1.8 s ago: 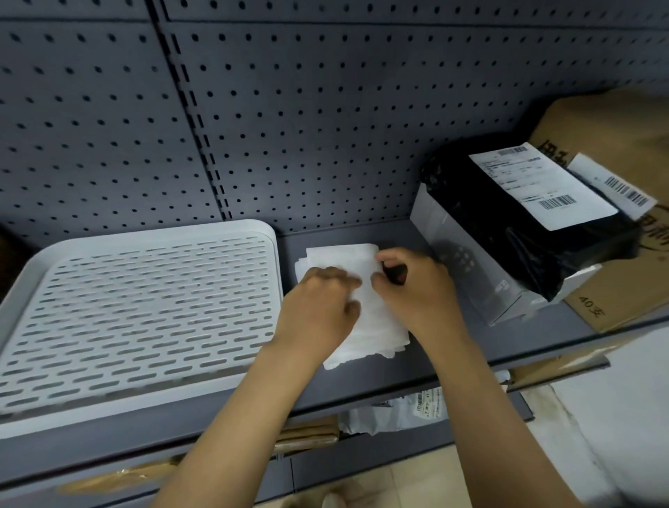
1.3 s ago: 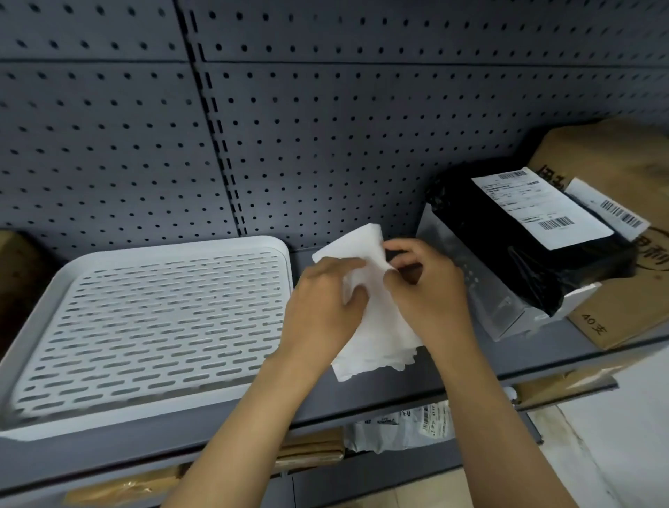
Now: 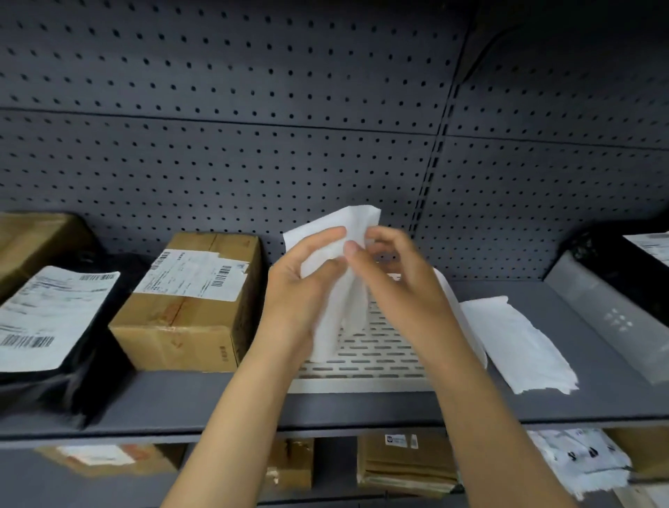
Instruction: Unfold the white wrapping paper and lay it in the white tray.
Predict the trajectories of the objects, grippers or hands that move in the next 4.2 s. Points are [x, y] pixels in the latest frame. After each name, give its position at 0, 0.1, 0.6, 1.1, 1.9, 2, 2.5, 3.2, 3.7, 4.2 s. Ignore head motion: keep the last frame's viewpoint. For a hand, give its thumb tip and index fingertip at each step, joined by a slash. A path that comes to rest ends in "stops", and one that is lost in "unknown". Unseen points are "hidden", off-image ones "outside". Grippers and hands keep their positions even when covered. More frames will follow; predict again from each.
white wrapping paper sheet: [337, 281] [335, 278] [375, 282] [368, 333] [365, 329] [366, 327] [366, 312] [367, 319] [373, 324] [363, 310]
left hand: [348, 256]/[350, 234] [352, 249]/[355, 224] [308, 252]/[291, 214] [311, 325]/[308, 288] [366, 355]/[367, 350] [365, 346]/[364, 343] [365, 314]/[364, 316] [353, 290]/[362, 293] [343, 264]/[341, 274] [331, 246]/[339, 216]
right hand: [353, 246]/[360, 232] [343, 247]/[353, 227] [436, 250]/[435, 227] [420, 299]/[422, 271] [379, 343]/[376, 340] [380, 338]/[375, 334] [382, 320]/[374, 312] [394, 291]/[396, 302] [421, 296]/[421, 300] [412, 291]/[405, 288]

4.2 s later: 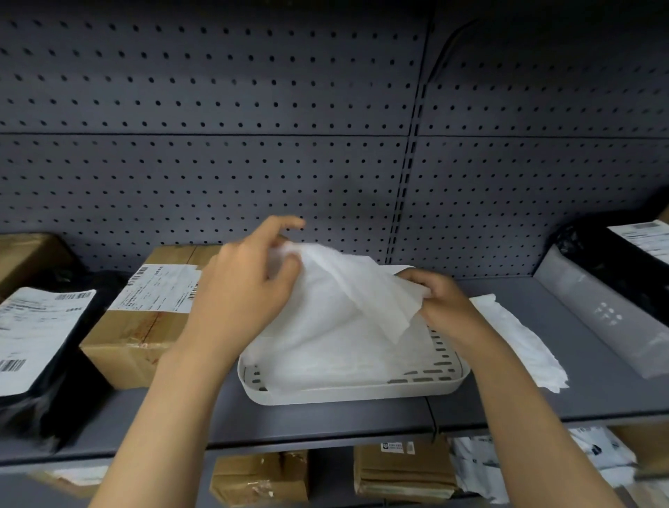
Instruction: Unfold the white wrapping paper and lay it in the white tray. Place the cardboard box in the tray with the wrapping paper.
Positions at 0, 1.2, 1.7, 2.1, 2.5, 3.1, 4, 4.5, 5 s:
white wrapping paper sheet: [334, 317] [356, 315] [345, 324] [347, 321] [324, 329] stops
short cardboard box: [148, 316] [148, 316] [148, 316] [148, 316] [148, 316] [148, 316] [182, 303] [217, 244] [355, 267]
left hand: [298, 254]/[305, 223] [269, 292]/[258, 258] [336, 313]/[346, 299] [336, 322]/[329, 297] [248, 254]/[256, 235] [18, 257]/[25, 238] [99, 276]/[106, 250] [91, 228]/[72, 197] [292, 245]/[277, 223]
right hand: [389, 295]/[382, 292] [432, 272]/[429, 270] [363, 301]/[355, 276] [369, 315]/[374, 289] [282, 247]/[274, 230] [96, 252]/[80, 228] [196, 282]/[174, 273] [227, 242]/[226, 212] [391, 247]/[384, 227]

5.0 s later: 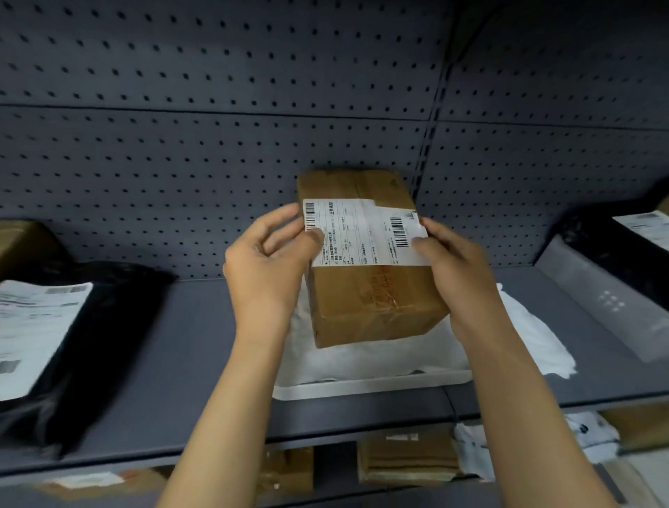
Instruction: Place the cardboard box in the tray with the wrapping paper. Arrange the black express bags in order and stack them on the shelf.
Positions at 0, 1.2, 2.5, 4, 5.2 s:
short cardboard box: [368, 257] [391, 283] stops
long cardboard box: [23, 246] [23, 246] outside outside outside
left hand: [317, 233]/[299, 210] [188, 220]/[190, 203] outside outside outside
right hand: [417, 236]/[411, 215] [277, 224]/[271, 185] outside outside outside

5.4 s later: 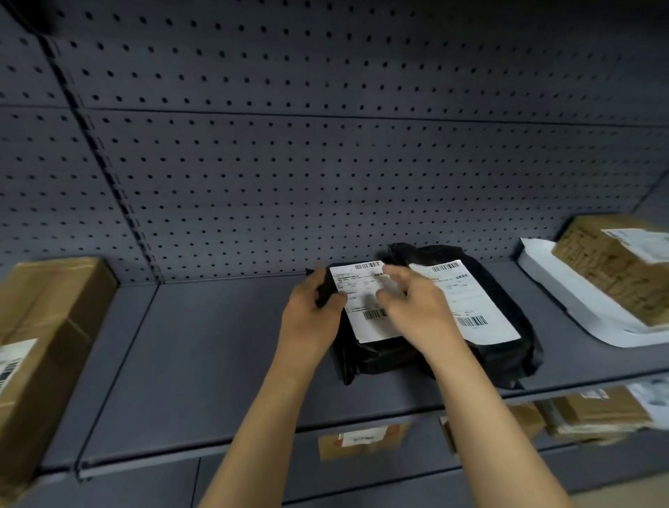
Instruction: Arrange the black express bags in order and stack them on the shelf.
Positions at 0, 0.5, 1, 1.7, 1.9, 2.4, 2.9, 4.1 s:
black express bag with label: [368, 316] [362, 313] [299, 269] outside [1, 338] outside stops
large black express bag with label: [470, 312] [470, 312] [470, 312] [470, 312] [470, 312] [470, 312] [470, 312] [346, 293]
left hand: [341, 292]/[343, 269] [353, 309]/[353, 287] [258, 253]/[263, 228] outside outside [32, 228]/[23, 188] [406, 229]/[375, 204] [328, 265]/[332, 242]
right hand: [379, 292]/[380, 268] [377, 308]/[380, 308] [329, 264]/[309, 229] outside outside [118, 261]/[126, 235] [482, 235]/[475, 213] [396, 261]/[382, 236]

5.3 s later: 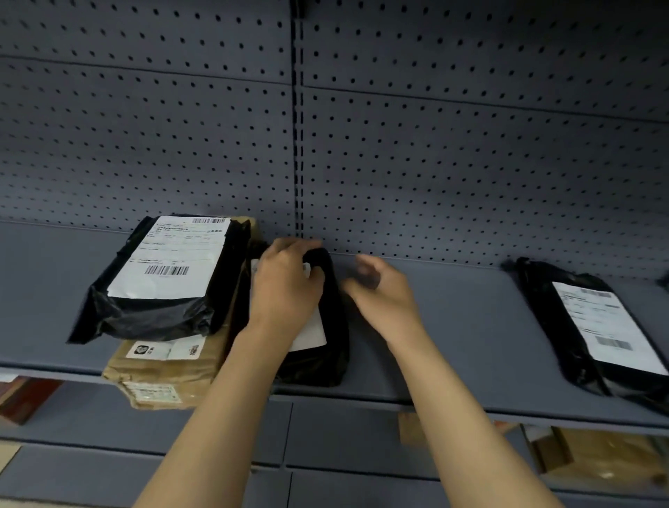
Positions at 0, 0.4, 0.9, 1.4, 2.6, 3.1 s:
large black express bag with label: [301, 317] [260, 310] stops
black express bag with label: [601, 333] [601, 333] [601, 333] [597, 338] [410, 265] [290, 290]
left hand: [312, 271]/[314, 241] [437, 247]/[436, 228] [592, 261]/[564, 235] [589, 314]/[558, 284] [392, 248]/[366, 213] [263, 279]/[256, 244]
right hand: [344, 280]/[353, 252] [482, 259]/[486, 226] [665, 275]/[663, 245] [640, 319]/[645, 291] [444, 251]/[435, 219] [319, 278]/[305, 246]

